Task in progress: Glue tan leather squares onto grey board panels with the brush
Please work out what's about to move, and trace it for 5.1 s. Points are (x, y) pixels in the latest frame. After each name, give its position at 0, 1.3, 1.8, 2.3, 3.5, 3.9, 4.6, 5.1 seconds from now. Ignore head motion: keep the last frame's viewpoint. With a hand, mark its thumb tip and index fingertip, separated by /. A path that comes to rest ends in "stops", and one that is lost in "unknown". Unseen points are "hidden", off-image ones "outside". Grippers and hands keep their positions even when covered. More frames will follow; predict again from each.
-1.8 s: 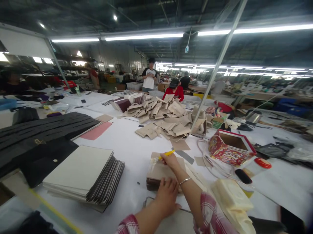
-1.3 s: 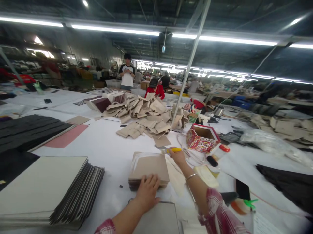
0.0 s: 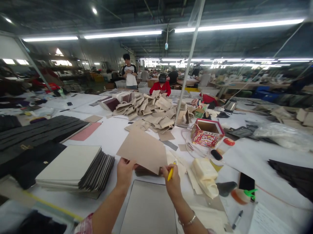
yellow-handled glue brush: (171, 172) (172, 209) (172, 206) (172, 205) (163, 201) (148, 180) outside outside
tan leather square: (143, 151) (149, 207) (149, 206) (149, 205) (151, 208) stops
left hand: (136, 158)/(132, 154) (128, 200)/(124, 206) (130, 200)/(125, 207) (129, 200)/(126, 206) (141, 209)/(145, 201) (146, 213)/(146, 199) (146, 215)/(146, 203) (161, 221)/(162, 203)
right hand: (165, 168)/(168, 168) (168, 205)/(169, 205) (170, 205)/(170, 205) (169, 203)/(170, 204) (161, 201)/(162, 195) (146, 177)/(144, 181) (199, 233)/(197, 224) outside

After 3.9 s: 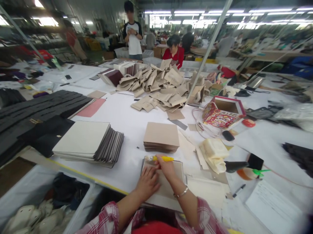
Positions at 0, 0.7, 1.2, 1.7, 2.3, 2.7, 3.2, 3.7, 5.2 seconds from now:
yellow-handled glue brush: (162, 159) (214, 207) (213, 208) (208, 211) (180, 174) (178, 171) (183, 164) (183, 165) (173, 170)
tan leather square: (165, 179) (165, 179) (165, 179) (165, 179) (162, 180) (162, 179) (162, 181) (162, 179) (154, 179)
grey board panel: (82, 138) (82, 138) (82, 138) (82, 138) (82, 138) (82, 138) (82, 138) (82, 138) (86, 144)
left hand: (160, 184)/(159, 174) (160, 186)/(159, 176) (175, 192)/(177, 179) (194, 219)/(192, 210) (152, 166)/(150, 169) (152, 164)/(151, 165) (147, 160)/(146, 164) (148, 160)/(147, 164) (96, 155)/(95, 153)
right hand: (161, 156)/(159, 158) (210, 204)/(208, 196) (214, 208)/(208, 204) (204, 213)/(201, 212) (176, 176)/(177, 173) (175, 174)/(175, 172) (177, 165)/(180, 162) (178, 165)/(180, 162) (165, 176)/(165, 167)

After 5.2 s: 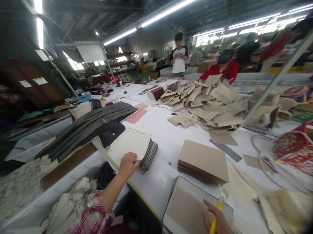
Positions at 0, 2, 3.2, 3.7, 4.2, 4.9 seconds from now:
yellow-handled glue brush: (218, 212) outside (274, 194) (203, 142) (241, 164) (258, 168)
grey board panel: (130, 147) outside stops
left hand: (137, 159)/(136, 157) outside (213, 186)/(212, 171) (213, 187)/(213, 171) (206, 171)/(209, 166) (209, 176)/(207, 172)
right hand: (204, 214)/(205, 202) outside (243, 173)/(241, 175) (199, 140)/(198, 143) (238, 161)/(236, 164) (251, 163)/(247, 165)

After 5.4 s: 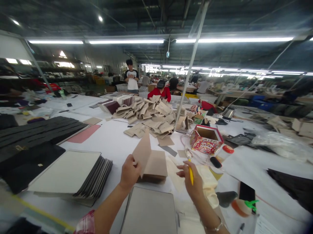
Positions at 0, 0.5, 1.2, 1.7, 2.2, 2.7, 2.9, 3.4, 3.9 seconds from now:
yellow-handled glue brush: (191, 171) (192, 210) (181, 230) (179, 226) (181, 226) (177, 223) (178, 223) (165, 202) (180, 207)
tan leather square: (142, 153) (154, 183) (149, 218) (147, 217) (149, 215) (148, 216) (148, 217) stops
left hand: (139, 163)/(139, 160) (136, 197)/(136, 190) (125, 216)/(124, 222) (126, 215)/(124, 222) (127, 216)/(124, 223) (124, 215)/(123, 221) (124, 216)/(123, 220) (136, 223)/(139, 211) (138, 227)/(142, 214)
right hand: (183, 166)/(182, 162) (181, 205)/(186, 203) (172, 226)/(177, 225) (172, 223)/(176, 223) (173, 222)/(176, 221) (171, 220)/(175, 219) (170, 221)/(174, 219) (159, 198)/(157, 193) (176, 201)/(173, 203)

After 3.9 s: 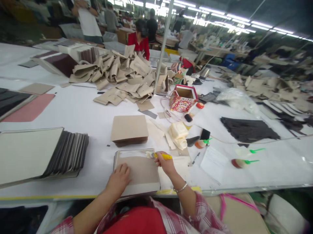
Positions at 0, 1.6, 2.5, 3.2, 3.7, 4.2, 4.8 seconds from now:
yellow-handled glue brush: (161, 156) (156, 155) (153, 152) (154, 161) (142, 162) (157, 169) (163, 161)
tan leather square: (138, 169) (134, 170) (135, 170) (130, 172) (130, 172) hidden hidden
grey board panel: (25, 153) (25, 153) (25, 153) (25, 153) (28, 165) (131, 169) (135, 172)
right hand: (158, 153)/(156, 154) (150, 153)/(153, 151) (150, 151)/(151, 148) (148, 161)/(148, 154) (134, 163)/(135, 157) (151, 169)/(153, 167) (157, 160)/(159, 154)

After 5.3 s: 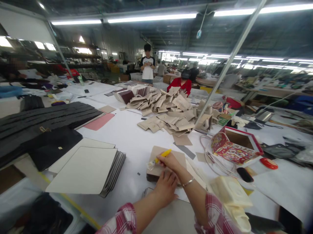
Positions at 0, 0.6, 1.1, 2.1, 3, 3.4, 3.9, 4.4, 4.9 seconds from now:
yellow-handled glue brush: (161, 157) (196, 159) (223, 207) outside outside outside outside outside outside
tan leather square: (167, 162) (167, 162) (169, 165) outside (164, 229) stops
left hand: (180, 195)/(179, 177) (175, 185)/(177, 176) (172, 180)/(175, 180) outside (143, 222)/(135, 232) (143, 222)/(136, 231) (144, 220)/(138, 227) (137, 215)/(135, 210) (144, 222)/(143, 212)
right hand: (158, 154)/(159, 156) (193, 160)/(192, 160) (212, 201)/(208, 190) outside outside outside outside outside outside/(201, 233)

